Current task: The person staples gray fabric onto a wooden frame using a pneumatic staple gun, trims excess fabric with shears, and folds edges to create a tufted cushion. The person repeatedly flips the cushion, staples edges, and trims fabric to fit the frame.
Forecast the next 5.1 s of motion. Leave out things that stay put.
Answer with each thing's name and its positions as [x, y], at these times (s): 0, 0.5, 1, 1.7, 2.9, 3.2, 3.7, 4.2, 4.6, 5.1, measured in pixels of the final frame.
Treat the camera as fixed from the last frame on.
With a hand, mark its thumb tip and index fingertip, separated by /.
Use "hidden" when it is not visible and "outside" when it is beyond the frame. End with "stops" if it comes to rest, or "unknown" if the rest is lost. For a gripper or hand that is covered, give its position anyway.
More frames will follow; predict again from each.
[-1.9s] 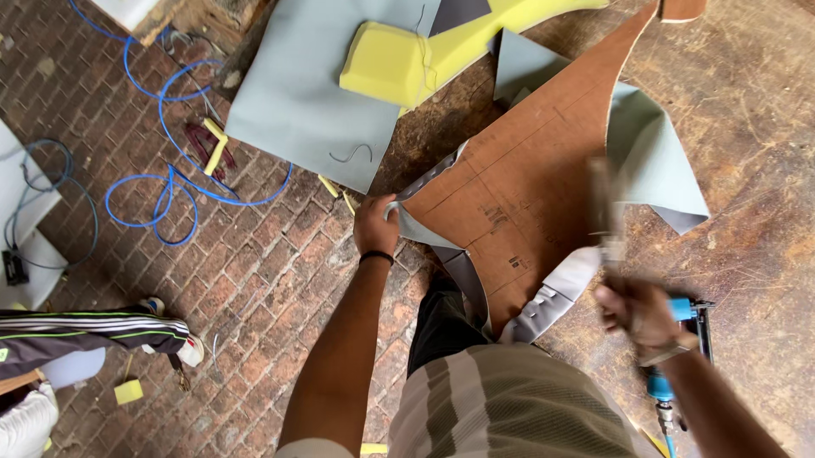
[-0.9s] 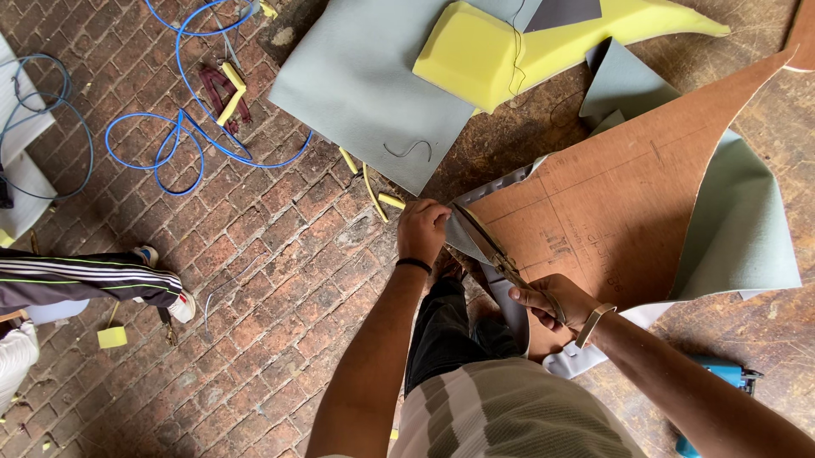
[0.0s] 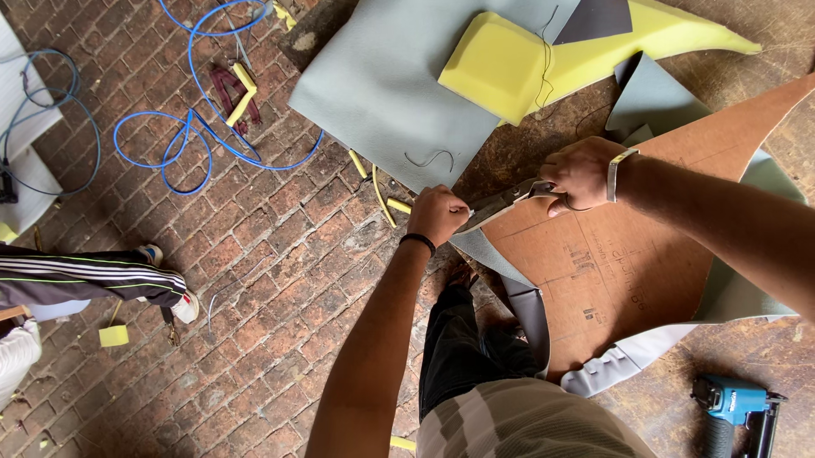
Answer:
large metal shears: [512, 197] [506, 205] [503, 204] [466, 126] [471, 116] stops
blue pneumatic staple gun: [736, 411] [736, 411] [736, 411] [736, 411] [736, 411] [736, 411] [736, 411] [736, 411] [736, 411] [703, 422]
wooden cushion panel with gray tufted fabric: [611, 254] [612, 259] [621, 259] [662, 238] [802, 370] outside outside outside outside outside
left hand: [465, 211]/[463, 211] [469, 212]/[467, 213] [461, 204]/[458, 205] [494, 224]/[489, 220] outside outside outside outside outside outside
right hand: [551, 216]/[563, 183] [539, 224]/[551, 197] [536, 227]/[550, 203] [487, 178]/[490, 163] [776, 438]/outside outside outside [802, 249]/[760, 251] [787, 231]/[744, 238] [673, 416]/[746, 419]

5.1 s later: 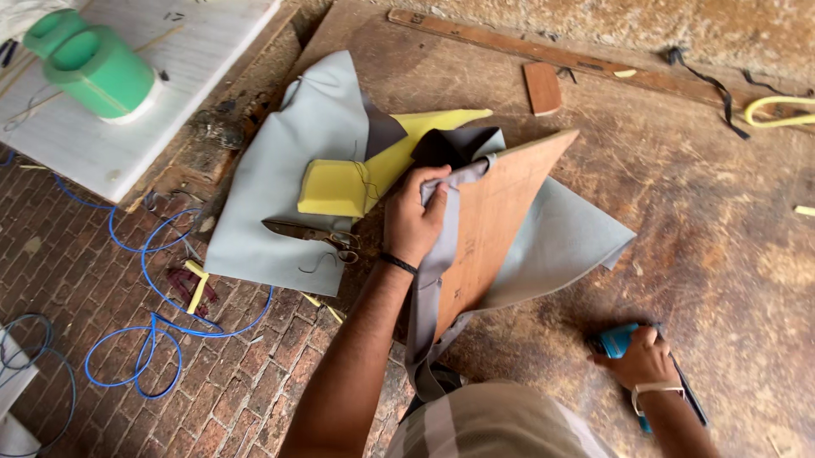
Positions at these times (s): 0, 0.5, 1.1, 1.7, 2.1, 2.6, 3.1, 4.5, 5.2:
blue pneumatic staple gun: [629, 349] [607, 317] [514, 220] [494, 293] [492, 274] [508, 248] [494, 278] [677, 334] [677, 334]
wooden cushion panel with gray tufted fabric: [484, 235] [486, 233] [475, 248] [487, 221] [490, 215] [491, 204] [489, 212] [433, 234] [466, 250]
left hand: [444, 184]/[441, 171] [451, 180]/[445, 171] [452, 178]/[447, 168] [416, 212]/[436, 207] [451, 236]/[421, 193] [463, 246]/[429, 189] [425, 221]/[434, 183] [404, 302]/[410, 288] [585, 254]/[579, 238]
right hand: [588, 357]/[640, 325] [581, 321]/[603, 306] [525, 242]/[520, 204] [521, 305]/[501, 268] [515, 289]/[506, 261] [528, 264]/[520, 233] [520, 293]/[509, 261] [486, 279]/[513, 244] [546, 294]/[557, 286]

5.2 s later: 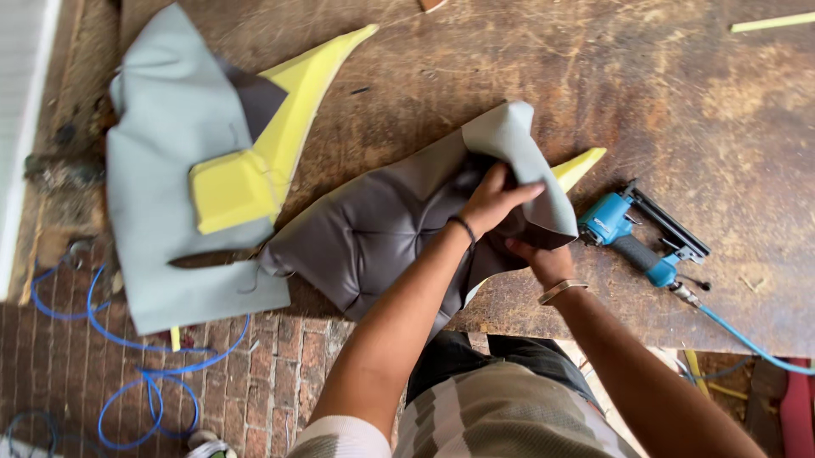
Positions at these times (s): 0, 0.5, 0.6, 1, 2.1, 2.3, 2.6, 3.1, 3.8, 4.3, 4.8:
wooden cushion panel with gray tufted fabric: [414, 223] [446, 204] [441, 203] [441, 206] [450, 220] [455, 219] [458, 231] [453, 224] stops
left hand: [540, 190]/[531, 164] [507, 226]/[510, 223] [504, 228]/[512, 224] [509, 233]/[518, 225] [533, 223]/[553, 198] [546, 209]/[592, 182] [541, 209]/[582, 180] [524, 246]/[520, 243] [524, 240]/[526, 241] [532, 232]/[534, 221] [562, 218]/[570, 171]
right hand: [514, 236]/[524, 220] [554, 236]/[541, 244] [529, 243]/[525, 249] [543, 246]/[545, 249] [532, 249]/[538, 252] [530, 251]/[534, 254] [546, 256]/[550, 261] [540, 254]/[556, 256] [533, 257]/[545, 255] stops

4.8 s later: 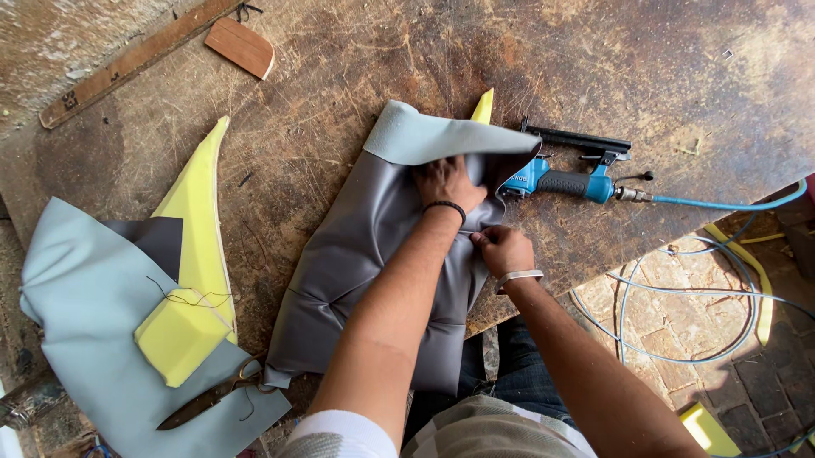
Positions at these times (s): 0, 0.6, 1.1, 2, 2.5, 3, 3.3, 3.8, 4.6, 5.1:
blue pneumatic staple gun: [563, 167] [563, 167] [563, 167] [563, 167] [539, 167] [479, 160] [482, 165] [552, 140] [617, 139] [617, 139]
wooden cushion panel with gray tufted fabric: [388, 254] [407, 276] [417, 209] [380, 196] [395, 195] [397, 204] [400, 200] [418, 187] [369, 208] [366, 230]
left hand: [481, 190]/[461, 146] [442, 116]/[463, 114] [454, 146]/[426, 176] [407, 110]/[387, 158] [414, 137]/[391, 145] [410, 152]/[393, 148] [414, 155]/[395, 149] [391, 213]/[394, 181] [381, 309]/[373, 261] [433, 313]/[434, 292]
right hand: [471, 235]/[482, 233] [476, 242]/[476, 231] [438, 182]/[427, 207] [409, 131]/[394, 149] [514, 203]/[534, 151] [475, 204]/[470, 187] [477, 206]/[476, 198] [551, 175]/[561, 147] [510, 227]/[509, 239] [483, 308]/[489, 300]

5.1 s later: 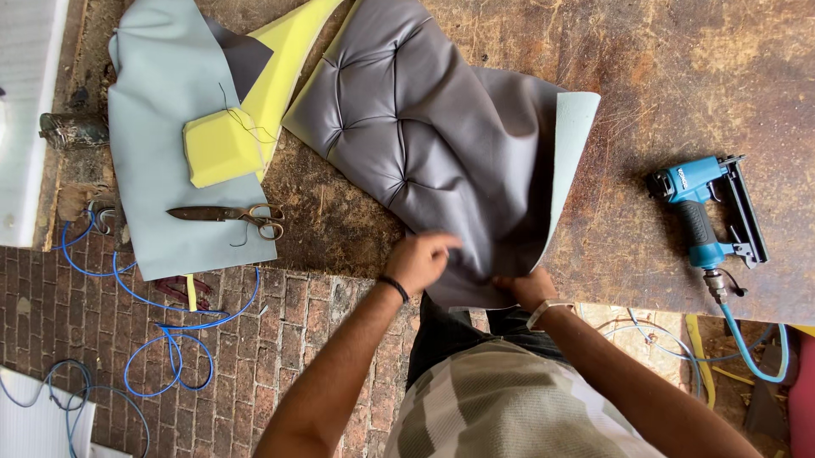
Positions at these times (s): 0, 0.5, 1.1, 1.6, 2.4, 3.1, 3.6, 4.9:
wooden cushion panel with gray tufted fabric: [433, 153] [441, 149] [456, 142] [453, 146] [433, 169] [383, 158] [496, 184] [458, 133]
left hand: [448, 255]/[458, 241] [443, 187]/[438, 156] [481, 284]/[502, 242] [468, 287]/[498, 241] [460, 294]/[465, 262] [212, 140]/[216, 124] [342, 232]/[351, 223] [377, 258]/[382, 276]
right hand: [491, 280]/[498, 278] [512, 296]/[519, 301] [500, 276]/[515, 282] [495, 275]/[510, 272] [464, 308]/[467, 299] [142, 99]/[183, 134] [381, 239]/[373, 199] [386, 261]/[383, 235]

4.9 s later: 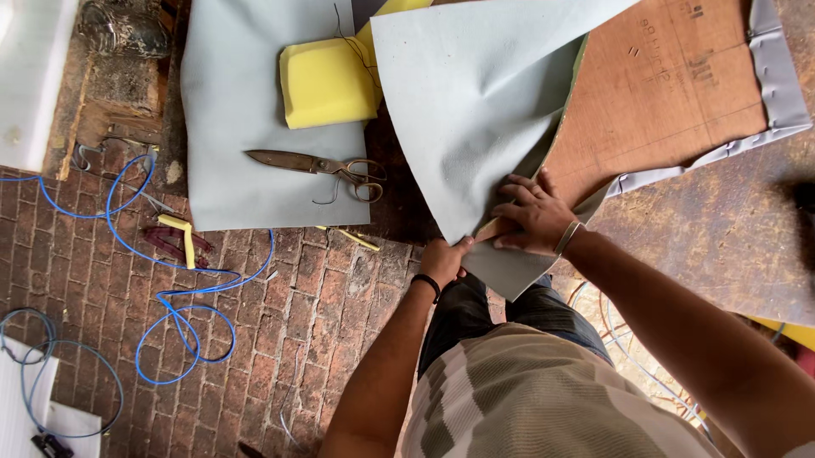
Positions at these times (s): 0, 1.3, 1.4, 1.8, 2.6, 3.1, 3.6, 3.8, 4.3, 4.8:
blue pneumatic staple gun: [806, 204] [806, 204] [806, 204] [806, 204] [806, 204] [806, 204] outside outside [644, 315] [636, 288]
wooden cushion panel with gray tufted fabric: [624, 108] [572, 100] [581, 91] [577, 91] [579, 86] [578, 83] [593, 84] [602, 92] [596, 99] [595, 101]
left hand: [471, 240]/[467, 261] [585, 258]/[582, 264] [586, 255]/[589, 261] [594, 253]/[592, 238] [586, 283]/[587, 286] [590, 258]/[592, 254] [593, 245]/[600, 242] [599, 250]/[604, 245] [599, 247]/[606, 244] [598, 241]/[605, 243]
right hand: [500, 245]/[494, 215] [598, 264]/[596, 235] [602, 254]/[599, 235] [601, 244]/[602, 228] [595, 252]/[596, 219] [589, 234]/[582, 223] [760, 250]/outside [776, 251]/outside [662, 328]/[644, 290] [650, 299]/[640, 278]

